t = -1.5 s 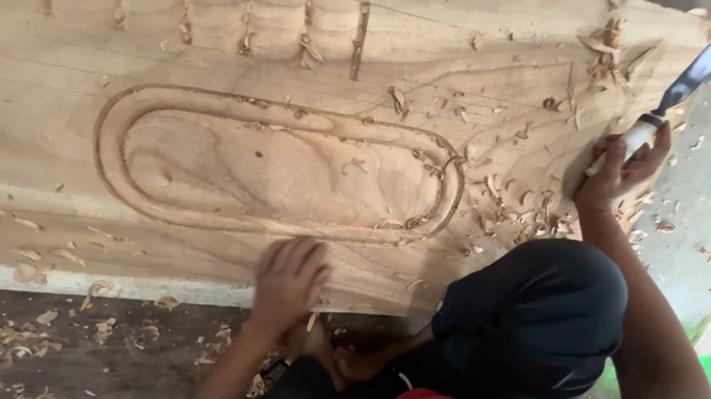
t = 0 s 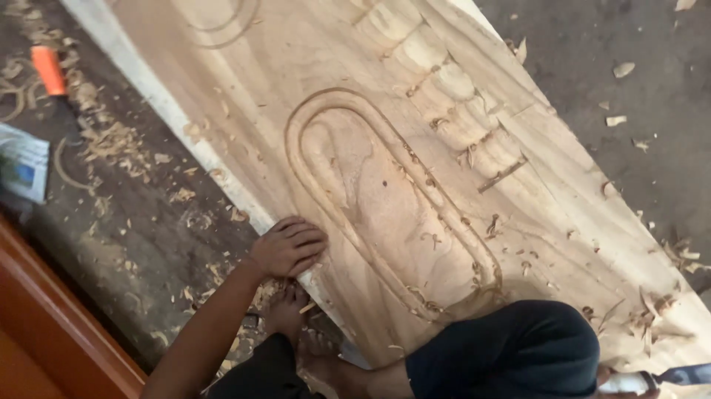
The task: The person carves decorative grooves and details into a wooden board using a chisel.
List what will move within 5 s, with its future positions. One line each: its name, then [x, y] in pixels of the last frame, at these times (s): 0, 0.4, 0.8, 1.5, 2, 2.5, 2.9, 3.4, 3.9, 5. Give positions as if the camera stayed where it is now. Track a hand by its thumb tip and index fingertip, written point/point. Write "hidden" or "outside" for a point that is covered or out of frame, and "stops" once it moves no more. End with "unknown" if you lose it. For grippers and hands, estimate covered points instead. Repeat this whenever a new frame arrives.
white-handled chisel: hidden [637, 379] [492, 291] [396, 323] [408, 326] [372, 320] [452, 290] [402, 362] [415, 367] [395, 352]
left hand: [316, 256]/[323, 244] [309, 257]/[314, 240] [312, 302]/[318, 290] [365, 282]/[370, 286] [369, 289]/[372, 300] [333, 271]/[338, 280] [349, 287]/[357, 264] [377, 328]/[383, 337] [384, 318]/[383, 336] [365, 303]/[366, 319]

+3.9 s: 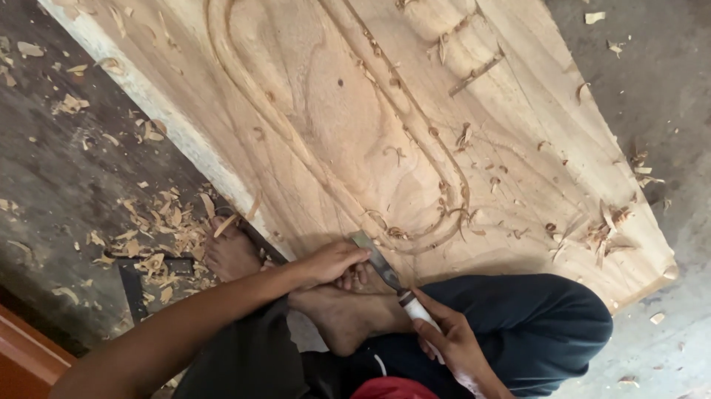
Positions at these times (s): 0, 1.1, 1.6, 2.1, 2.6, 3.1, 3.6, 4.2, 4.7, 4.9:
white-handled chisel: [404, 296] [383, 285] [379, 290] [395, 285] [370, 270] [392, 276] [388, 273] [394, 273] stops
left hand: [369, 253]/[369, 272] [348, 241]/[349, 258] [337, 244]/[335, 259] [357, 244]/[362, 263] [333, 227]/[337, 244] [354, 234]/[359, 254] [345, 226]/[354, 241] [353, 232]/[361, 250] [353, 230]/[361, 248] [361, 231]/[369, 248]
right hand: [415, 327]/[411, 293] [391, 313]/[390, 279] [389, 314]/[385, 282] [404, 311]/[399, 278] [377, 296]/[376, 264] [401, 302]/[395, 271] [394, 296]/[389, 261] [404, 296]/[396, 265] [403, 297]/[397, 263] [412, 292]/[405, 262]

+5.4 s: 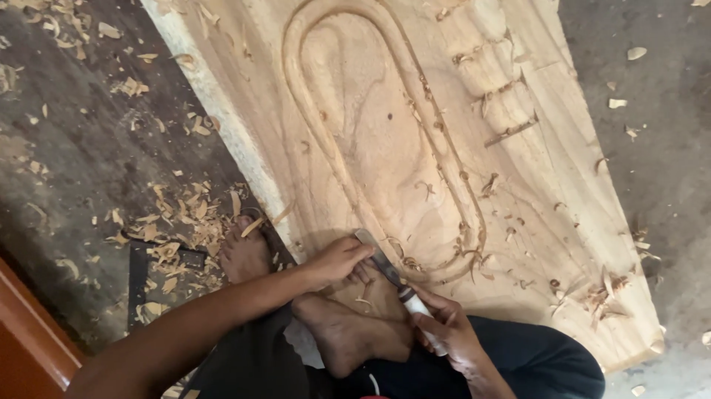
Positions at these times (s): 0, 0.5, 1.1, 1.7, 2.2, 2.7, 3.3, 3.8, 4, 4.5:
white-handled chisel: [404, 293] [385, 280] [406, 290] [400, 285] [370, 276] [397, 273] [378, 258] [398, 275] [403, 280] [379, 261]
left hand: [374, 249]/[376, 265] [349, 227]/[354, 243] [370, 240]/[374, 261] [367, 237]/[369, 256] [337, 224]/[343, 242] [366, 231]/[372, 244] [352, 223]/[357, 240] [370, 237]/[374, 250] [372, 242]/[377, 254] [353, 224]/[358, 235]
right hand: [415, 318]/[408, 285] [391, 308]/[389, 276] [413, 312]/[408, 278] [409, 312]/[403, 280] [380, 308]/[381, 270] [417, 296]/[405, 271] [398, 289]/[389, 264] [419, 296]/[407, 271] [423, 298]/[409, 273] [397, 285]/[388, 260]

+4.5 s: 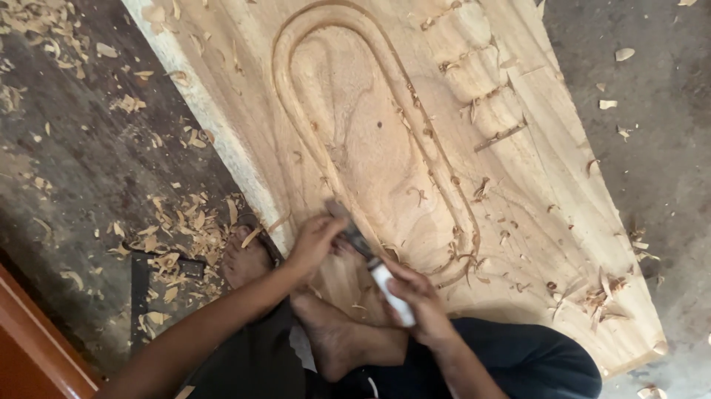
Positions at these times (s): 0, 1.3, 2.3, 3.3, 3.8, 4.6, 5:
white-handled chisel: [373, 263] [353, 251] [379, 263] [385, 277] [390, 271] [374, 252] [327, 211]
left hand: [347, 227]/[352, 238] [322, 205]/[327, 217] [349, 226]/[352, 233] [359, 237]/[360, 246] [359, 233]/[360, 238] [344, 217]/[350, 222] [299, 177]/[301, 184]
right hand: [391, 287]/[382, 262] [371, 278]/[364, 246] [392, 282]/[382, 257] [405, 293]/[391, 266] [410, 287]/[392, 261] [394, 273]/[379, 248] [343, 243]/[337, 213]

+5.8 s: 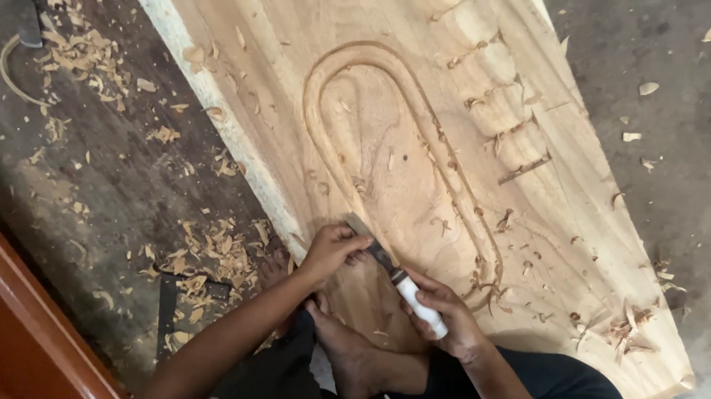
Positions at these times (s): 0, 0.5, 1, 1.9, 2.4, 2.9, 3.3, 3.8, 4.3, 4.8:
white-handled chisel: [398, 275] [382, 258] [381, 265] [389, 261] [339, 208] [392, 269] [394, 259] [380, 240] [387, 259] [392, 257]
left hand: [367, 240]/[368, 246] [348, 217]/[352, 221] [352, 234]/[354, 239] [358, 224]/[361, 226] [311, 176]/[310, 178] [365, 226]/[365, 229] [363, 222]/[365, 226] [346, 200]/[348, 203] [357, 221]/[358, 229] [359, 220]/[362, 222]
right hand: [418, 296]/[401, 271] [398, 276]/[382, 251] [395, 290]/[380, 261] [408, 280]/[391, 256] [357, 237]/[342, 208] [406, 283]/[392, 255] [415, 276]/[396, 253] [394, 255]/[382, 230] [402, 278]/[386, 253] [410, 269]/[392, 249]

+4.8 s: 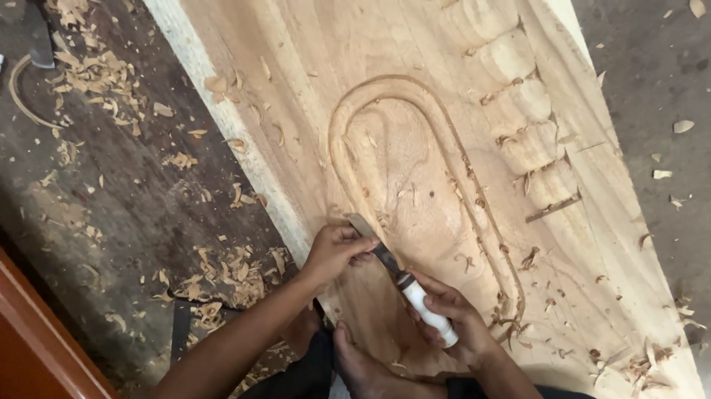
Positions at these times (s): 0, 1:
right hand: [426, 297]/[405, 271] [411, 301]/[395, 271]

